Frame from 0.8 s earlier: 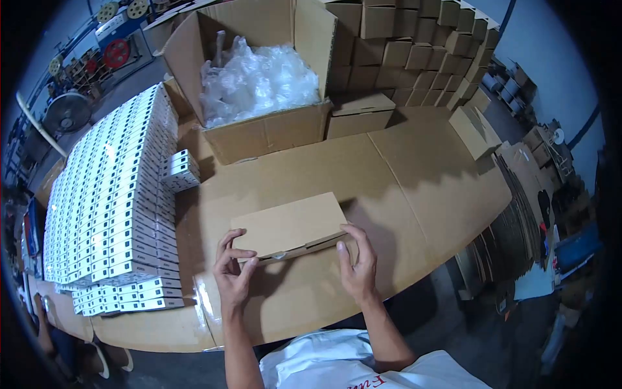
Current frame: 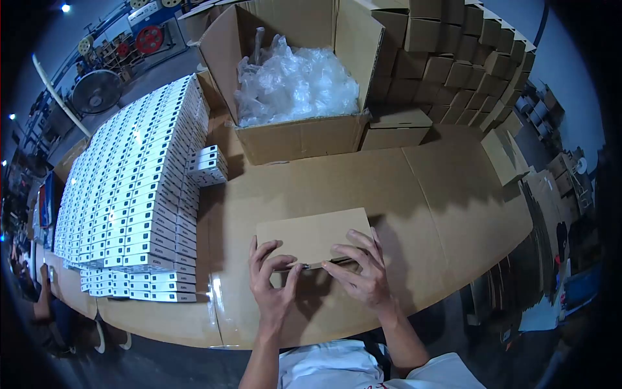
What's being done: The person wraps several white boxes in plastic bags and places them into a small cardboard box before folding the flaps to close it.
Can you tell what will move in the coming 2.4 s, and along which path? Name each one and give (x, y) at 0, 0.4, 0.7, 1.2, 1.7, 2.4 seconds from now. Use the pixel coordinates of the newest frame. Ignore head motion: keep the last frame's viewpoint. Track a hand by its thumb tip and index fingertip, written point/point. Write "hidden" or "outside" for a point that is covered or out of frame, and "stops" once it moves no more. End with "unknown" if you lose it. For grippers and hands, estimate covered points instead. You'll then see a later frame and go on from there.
right hand: (337, 274)/(326, 267) (334, 274)/(326, 269) (333, 272)/(328, 267) (327, 269)/(331, 265) (324, 266)/(334, 265) (339, 264)/(344, 258)

